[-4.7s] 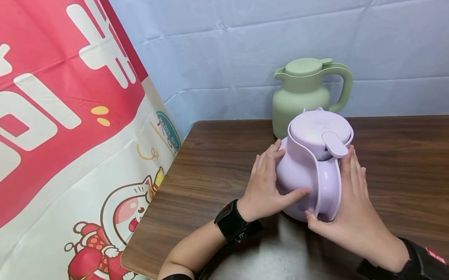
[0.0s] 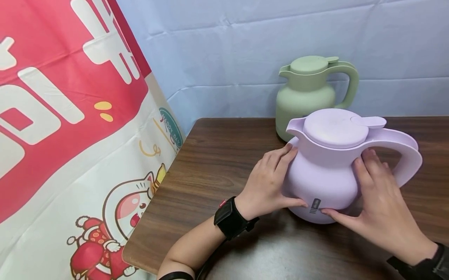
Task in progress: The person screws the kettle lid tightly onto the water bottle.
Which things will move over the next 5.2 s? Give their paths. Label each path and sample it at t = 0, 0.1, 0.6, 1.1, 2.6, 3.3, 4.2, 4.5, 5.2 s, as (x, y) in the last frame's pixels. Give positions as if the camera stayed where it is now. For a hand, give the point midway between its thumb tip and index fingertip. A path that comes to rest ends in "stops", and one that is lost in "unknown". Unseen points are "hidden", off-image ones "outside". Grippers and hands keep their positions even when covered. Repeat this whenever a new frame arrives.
lavender thermos kettle: (327, 170) (327, 169) (334, 166) (351, 157) (379, 134) (389, 127) (397, 117) (401, 114) (403, 109)
left hand: (306, 179) (307, 178) (315, 174) (330, 165) (358, 141) (367, 135) (378, 140) (381, 137) (386, 133)
right hand: (347, 188) (347, 187) (350, 184) (363, 173) (389, 141) (398, 133) (409, 123) (412, 119) (417, 113)

